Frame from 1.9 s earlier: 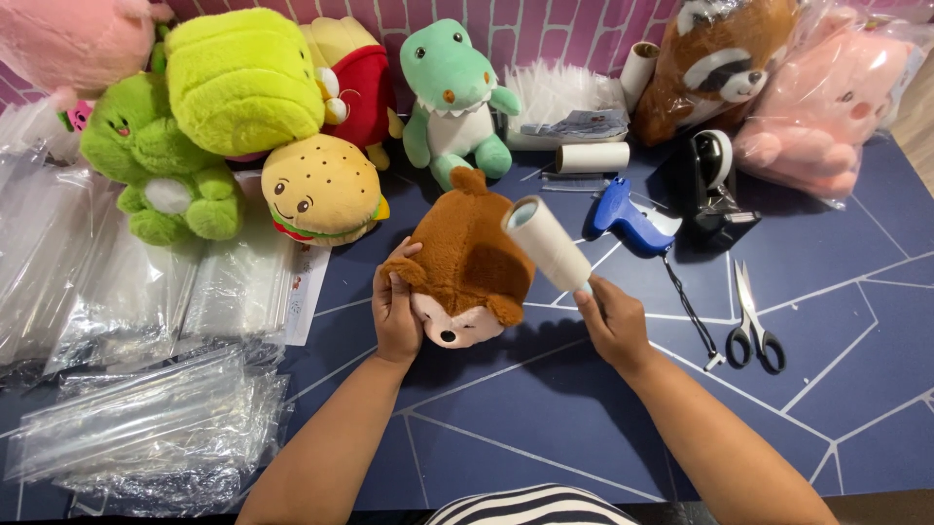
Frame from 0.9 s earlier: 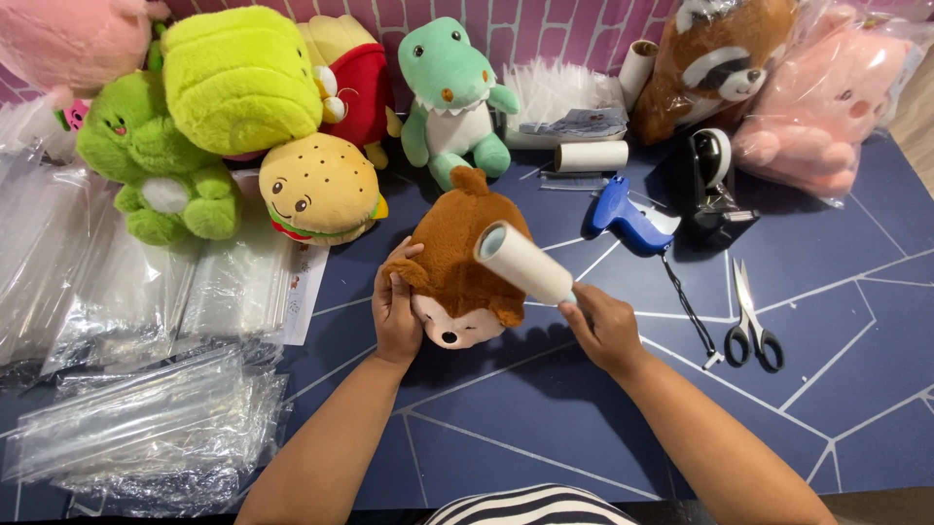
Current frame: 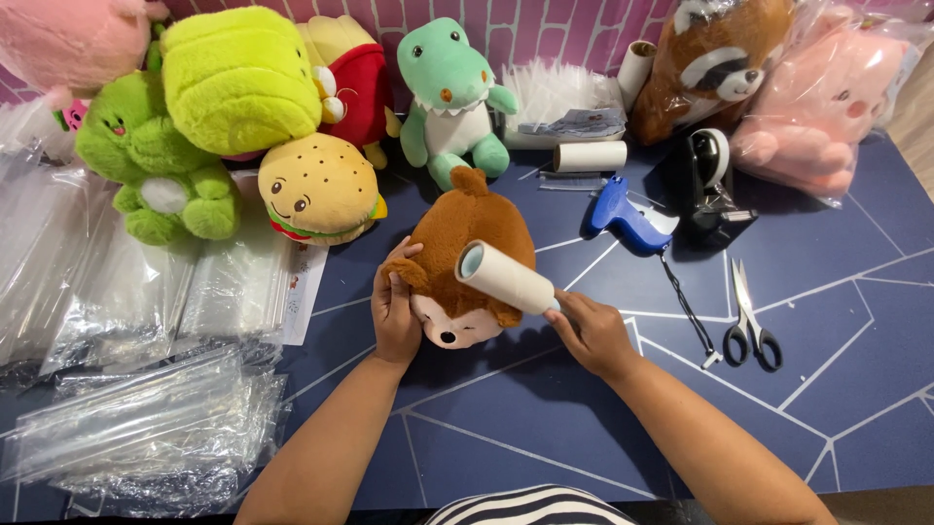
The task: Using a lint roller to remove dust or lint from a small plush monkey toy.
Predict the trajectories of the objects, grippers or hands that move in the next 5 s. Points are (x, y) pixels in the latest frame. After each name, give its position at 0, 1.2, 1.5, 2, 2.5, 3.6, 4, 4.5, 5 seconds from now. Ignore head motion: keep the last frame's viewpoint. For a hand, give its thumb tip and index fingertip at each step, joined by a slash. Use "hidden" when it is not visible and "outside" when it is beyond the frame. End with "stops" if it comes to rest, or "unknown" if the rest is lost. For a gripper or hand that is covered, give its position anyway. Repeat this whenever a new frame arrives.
brown plush monkey: (467, 262) (472, 261) (470, 256) (460, 263) (462, 252) (500, 272) (506, 270) (503, 268) (505, 263)
lint roller with light blue handle: (511, 281) (564, 221) (597, 211) (542, 239) (503, 286) (539, 275) (589, 231) (581, 220) (526, 286)
left hand: (392, 271)/(422, 278) (406, 278)/(411, 271) (397, 265)/(398, 252) (382, 288)/(383, 261) (443, 295)/(393, 240) (473, 327)/(448, 267) (481, 330)/(458, 269) (477, 326)/(453, 269) (478, 321)/(448, 267)
right hand: (545, 312)/(542, 290) (586, 266)/(581, 263) (599, 268)/(577, 267) (549, 290)/(537, 276) (533, 314)/(530, 299) (585, 303)/(591, 284) (625, 277)/(630, 260) (609, 265)/(619, 250) (568, 313)/(574, 294)

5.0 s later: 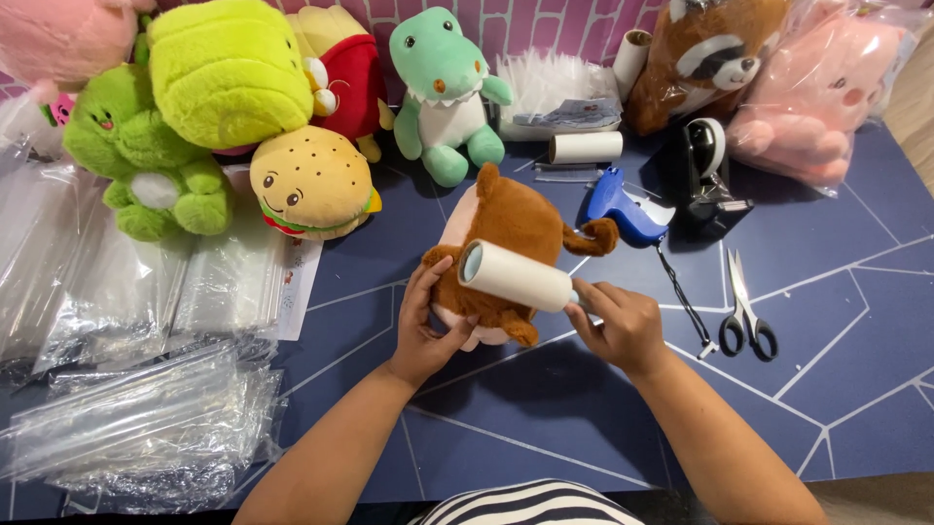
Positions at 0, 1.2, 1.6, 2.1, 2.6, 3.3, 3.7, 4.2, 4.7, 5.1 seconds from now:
brown plush monkey: (501, 255) (463, 228) (465, 233) (457, 239) (465, 251) stops
lint roller with light blue handle: (522, 279) (560, 220) (560, 214) (493, 308) (521, 259) (559, 283) (507, 305) (514, 278) (525, 250) (562, 246)
left hand: (474, 314)/(444, 260) (431, 280)/(389, 254) (473, 293)/(437, 241) (397, 265)/(406, 262) (398, 268)/(413, 268) (385, 272)/(406, 277) stops
right hand: (564, 305)/(570, 286) (591, 264)/(582, 258) (586, 261)/(570, 266) (537, 320)/(537, 301) (556, 297)/(549, 303) (590, 305)/(572, 300) (551, 316)/(550, 306) (552, 302)/(548, 320) (557, 287)/(550, 313) (589, 285)/(568, 306)

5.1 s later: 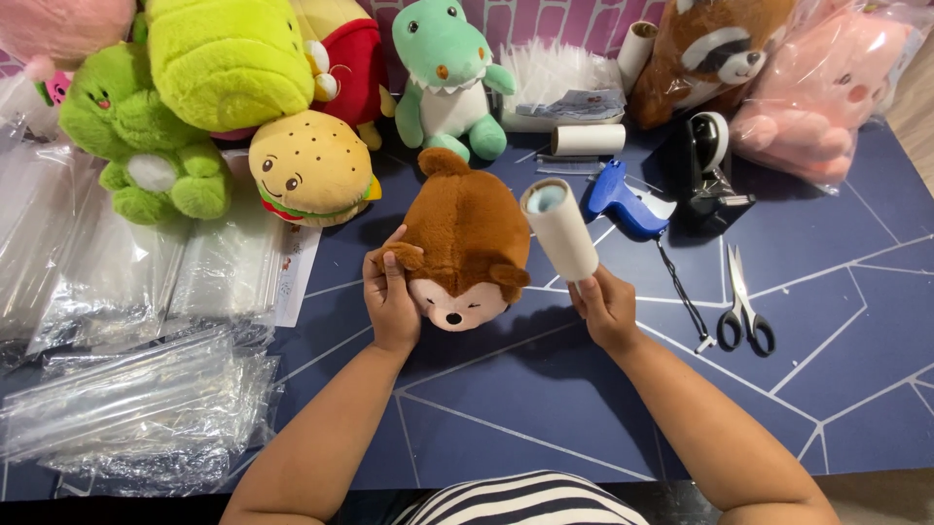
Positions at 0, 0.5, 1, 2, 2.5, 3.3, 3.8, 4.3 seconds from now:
lint roller with light blue handle: (562, 235) (508, 285) (526, 250) (518, 284) (527, 265) (535, 279) (525, 267) (555, 257)
left hand: (388, 256)/(409, 265) (387, 254)/(410, 263) (390, 255)/(414, 263) (387, 254)/(412, 263) (395, 258)/(417, 264) (440, 265)/(429, 262) (421, 257)/(428, 256) (413, 255)/(423, 258)
right hand: (588, 274)/(567, 295) (550, 301)/(547, 291) (562, 280)/(557, 298) (559, 297)/(557, 290) (566, 287)/(562, 295) (575, 293)/(569, 292) (564, 289)/(560, 288) (586, 275)/(579, 295)

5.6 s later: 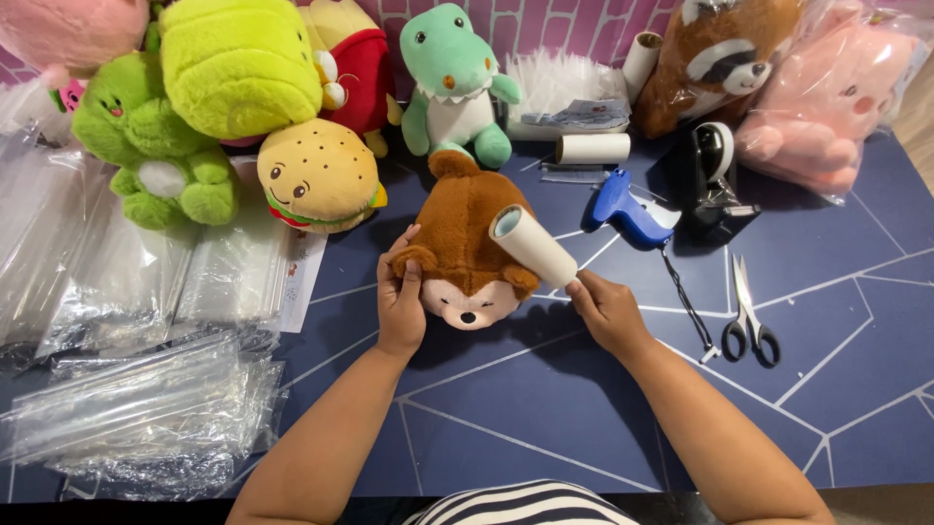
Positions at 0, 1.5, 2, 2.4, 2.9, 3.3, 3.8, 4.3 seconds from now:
brown plush monkey: (473, 245) (479, 263) (479, 262) (481, 263) (481, 261) (482, 260) (462, 255) (463, 256)
lint roller with light blue handle: (537, 249) (523, 272) (559, 233) (541, 240) (523, 284) (555, 221) (526, 267) (566, 219)
left hand: (414, 259)/(426, 267) (409, 265)/(424, 267) (410, 266)/(423, 267) (411, 265)/(427, 271) (408, 266)/(423, 270) (408, 262)/(423, 265) (362, 251)/(377, 256) (366, 252)/(381, 257)
right hand: (568, 281)/(570, 299) (563, 299)/(575, 286) (593, 272)/(597, 262) (575, 281)/(581, 269) (563, 304)/(567, 286) (582, 269)/(585, 261) (560, 303)/(561, 291) (590, 267)/(575, 278)

